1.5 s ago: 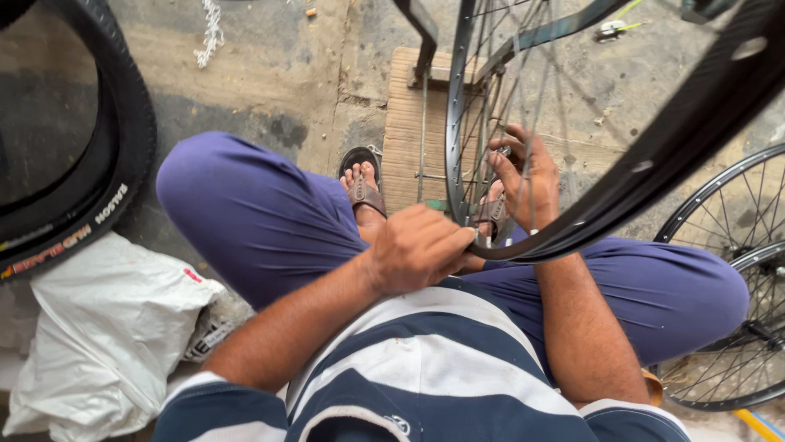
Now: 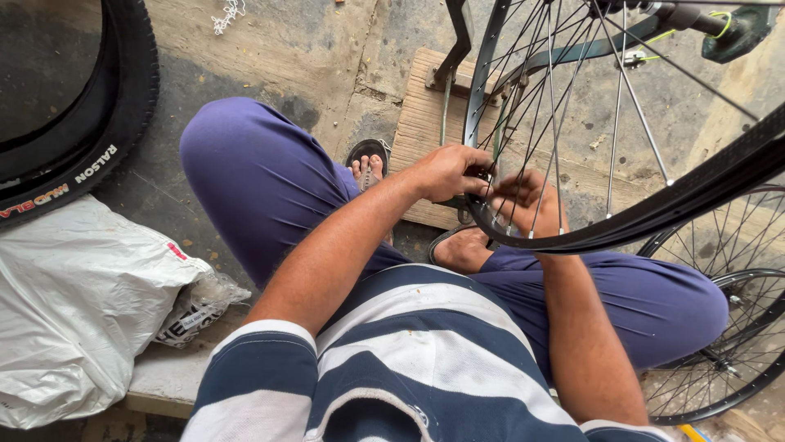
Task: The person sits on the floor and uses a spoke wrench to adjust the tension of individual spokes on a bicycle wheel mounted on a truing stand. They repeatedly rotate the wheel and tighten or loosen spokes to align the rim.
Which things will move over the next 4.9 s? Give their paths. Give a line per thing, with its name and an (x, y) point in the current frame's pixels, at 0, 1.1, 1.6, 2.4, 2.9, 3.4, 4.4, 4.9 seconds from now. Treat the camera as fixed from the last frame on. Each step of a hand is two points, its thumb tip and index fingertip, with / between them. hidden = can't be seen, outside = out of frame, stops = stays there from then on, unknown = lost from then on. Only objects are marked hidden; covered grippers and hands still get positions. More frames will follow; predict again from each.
black spoked bicycle wheel: (613, 92) (616, 109) (612, 112) (621, 81) (591, 106) (591, 128) (582, 131) (578, 104)
small silver spoke wrench: (488, 182) (472, 165) (481, 175) (517, 218) (483, 198) (500, 178) hidden hidden
left hand: (488, 193)/(486, 174) (480, 154)/(480, 147) (487, 182)/(485, 166) (520, 231)/(544, 198) (479, 210)/(489, 181) (507, 170)/(490, 119) (504, 171)/(487, 120) (483, 130)/(482, 106)
right hand: (492, 200)/(497, 185) (496, 241)/(498, 234) (498, 243)/(501, 236) (531, 249)/(537, 237) (497, 202)/(493, 187) (500, 180)/(501, 160) (484, 171)/(481, 145) (453, 173)/(451, 166)

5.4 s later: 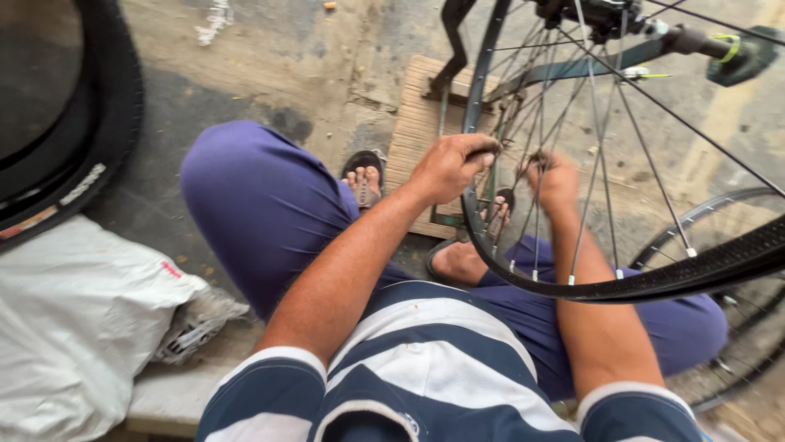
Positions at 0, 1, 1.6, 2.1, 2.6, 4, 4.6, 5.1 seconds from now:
black spoked bicycle wheel: (613, 110) (624, 126) (619, 132) (619, 138) (610, 127) (561, 138) (575, 133) (575, 138)
small silver spoke wrench: hidden (512, 200) (500, 201) (489, 202) (493, 204) (474, 193) stops
left hand: (491, 160)/(497, 145) (505, 169)/(506, 161) (504, 170)/(506, 163) (501, 178)/(503, 165) (492, 209)/(481, 186) (475, 185)/(469, 170) (478, 180)/(480, 165) (485, 191)/(471, 164)
right hand: (516, 156)/(517, 150) (509, 204)/(508, 186) (499, 197)/(498, 190) (491, 206)/(495, 197) (505, 205)/(507, 197) (473, 195)/(469, 178) (471, 199)/(472, 184) (484, 189)/(481, 165)

